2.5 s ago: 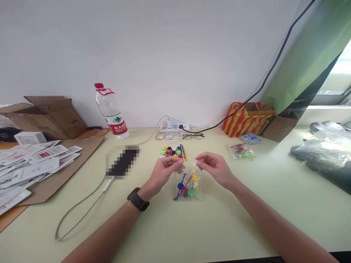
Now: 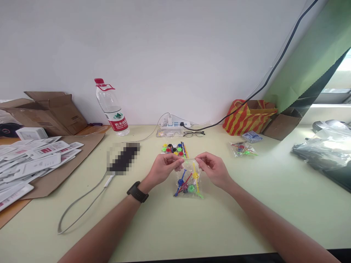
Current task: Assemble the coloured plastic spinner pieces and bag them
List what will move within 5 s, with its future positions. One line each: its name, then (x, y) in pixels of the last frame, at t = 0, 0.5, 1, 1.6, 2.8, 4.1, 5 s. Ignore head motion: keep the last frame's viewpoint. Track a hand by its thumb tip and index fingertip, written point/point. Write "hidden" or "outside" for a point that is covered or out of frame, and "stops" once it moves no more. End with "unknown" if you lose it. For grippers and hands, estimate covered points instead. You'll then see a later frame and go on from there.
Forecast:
clear plastic bag of coloured spinners: (189, 180) (187, 178) (189, 179) (191, 180) (187, 180) (188, 179) (185, 190)
left hand: (185, 162)/(184, 165) (182, 161)/(183, 161) (185, 163)/(185, 161) (185, 166)/(187, 161) (184, 162)/(184, 161) (184, 164)/(184, 163) (190, 172)/(191, 174)
right hand: (197, 161)/(196, 164) (200, 161)/(194, 161) (198, 162)/(194, 162) (201, 163)/(195, 161) (198, 161)/(194, 161) (199, 163)/(192, 162) (191, 170)/(194, 173)

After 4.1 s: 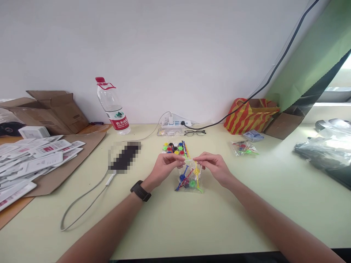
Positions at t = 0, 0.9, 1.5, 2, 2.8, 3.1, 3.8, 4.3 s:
clear plastic bag of coloured spinners: (189, 178) (186, 189) (186, 183) (194, 192) (228, 145) (234, 144) (231, 146) (231, 146)
left hand: (185, 163)/(185, 162) (191, 171)/(192, 173) (188, 167)/(186, 171) (191, 171)/(189, 175) (181, 157)/(177, 166) (179, 160)/(179, 158) (176, 161)/(176, 152) (176, 161)/(175, 150)
right hand: (200, 162)/(193, 161) (192, 169)/(195, 172) (195, 169)/(200, 174) (196, 172)/(200, 178) (225, 145)/(227, 151) (221, 151)/(223, 154) (175, 152)/(172, 144) (184, 160)/(180, 155)

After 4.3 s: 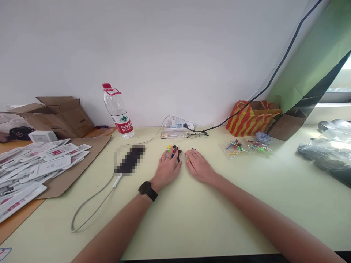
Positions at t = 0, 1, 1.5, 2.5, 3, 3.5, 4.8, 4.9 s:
black spinner stick: hidden hidden hidden (205, 161) (206, 161) (203, 159) (198, 166) (198, 166)
white spinner disc: hidden (192, 170) (191, 174) (196, 176) (195, 175) (195, 180) stops
red spinner disc: hidden (203, 177) (210, 172) (208, 175) stops
green spinner stick: hidden hidden (216, 187) (224, 185) (224, 185) (224, 185) hidden hidden
left hand: (181, 163)/(179, 152) (194, 174)/(198, 168) (196, 178)/(200, 171) (197, 178)/(202, 173) (197, 175)/(202, 170) (194, 171)/(199, 171) (198, 172)/(198, 165) (197, 172)/(198, 166)
right hand: (189, 162)/(184, 157) (195, 179)/(195, 157) (202, 170)/(196, 165) (209, 164)/(202, 163) (210, 163)/(203, 161) (210, 162)/(202, 160) (201, 167)/(197, 163) (200, 169)/(196, 164)

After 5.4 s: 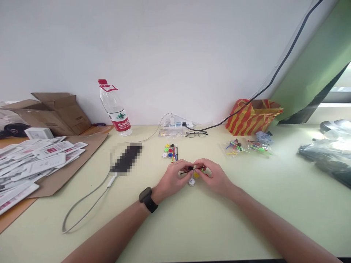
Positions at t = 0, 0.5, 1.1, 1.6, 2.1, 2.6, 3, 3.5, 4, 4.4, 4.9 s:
black spinner disc: (191, 168) (191, 169) (191, 169) (191, 169) (192, 166) (190, 161) (194, 166) (195, 167) (223, 140) (227, 138) (214, 156)
black spinner stick: (193, 169) (194, 169) (192, 170) (191, 170) (194, 170) (193, 161) (197, 165) (195, 171) (226, 140) (228, 139) (215, 156)
left hand: (193, 172)/(197, 167) (193, 174)/(198, 170) (192, 174)/(195, 169) (193, 174)/(195, 170) (191, 166)/(192, 162) (189, 163)/(190, 159) (193, 168)/(194, 164) (195, 171)/(195, 166) (199, 180)/(201, 168) (199, 182)/(203, 175) (199, 184)/(203, 176)
right hand: (199, 170)/(194, 166) (199, 171)/(193, 169) (198, 172)/(193, 168) (198, 173)/(193, 169) (202, 165)/(198, 161) (214, 156)/(200, 160) (199, 166)/(201, 163) (197, 170)/(198, 164) (223, 144)/(222, 141) (228, 143)/(226, 142) (216, 155)/(215, 156)

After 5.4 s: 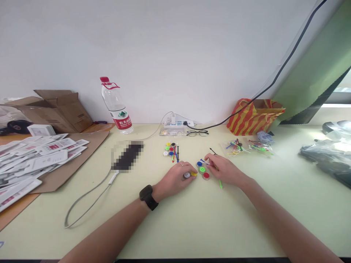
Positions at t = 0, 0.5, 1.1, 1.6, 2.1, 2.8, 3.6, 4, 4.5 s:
blue spinner disc: (200, 164) (200, 164) (200, 164) (200, 164) (199, 164) (202, 162) (200, 166) (193, 170) (193, 170)
blue spinner stick: (203, 161) (204, 162) (201, 160) (201, 161) (203, 156) (205, 155) (202, 156) (201, 157) (207, 158)
red spinner disc: (206, 175) (206, 175) (197, 180) (197, 181) (199, 179) stops
green spinner stick: (221, 184) (221, 184) (210, 180) (213, 188) stops
left hand: (197, 178)/(200, 176) (202, 191)/(209, 175) (200, 186)/(201, 185) (199, 186)/(201, 184) (199, 184)/(203, 182) (199, 185)/(203, 182) (200, 181)/(204, 168) (196, 174)/(198, 171) (196, 172)/(197, 170)
right hand: (210, 166)/(206, 164) (210, 165)/(202, 161) (207, 164)/(200, 163) (210, 164)/(201, 165) (205, 166)/(200, 164) (204, 167)/(201, 164) (203, 170)/(200, 167) (203, 169)/(197, 165) (208, 164)/(199, 153)

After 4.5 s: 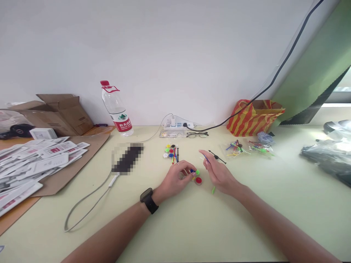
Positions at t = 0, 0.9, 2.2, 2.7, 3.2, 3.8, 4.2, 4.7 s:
blue spinner stick: (207, 159) (198, 168) (191, 171) (192, 171) stops
right hand: (208, 165)/(199, 155) (204, 169)/(194, 170) (201, 173)/(194, 172) stops

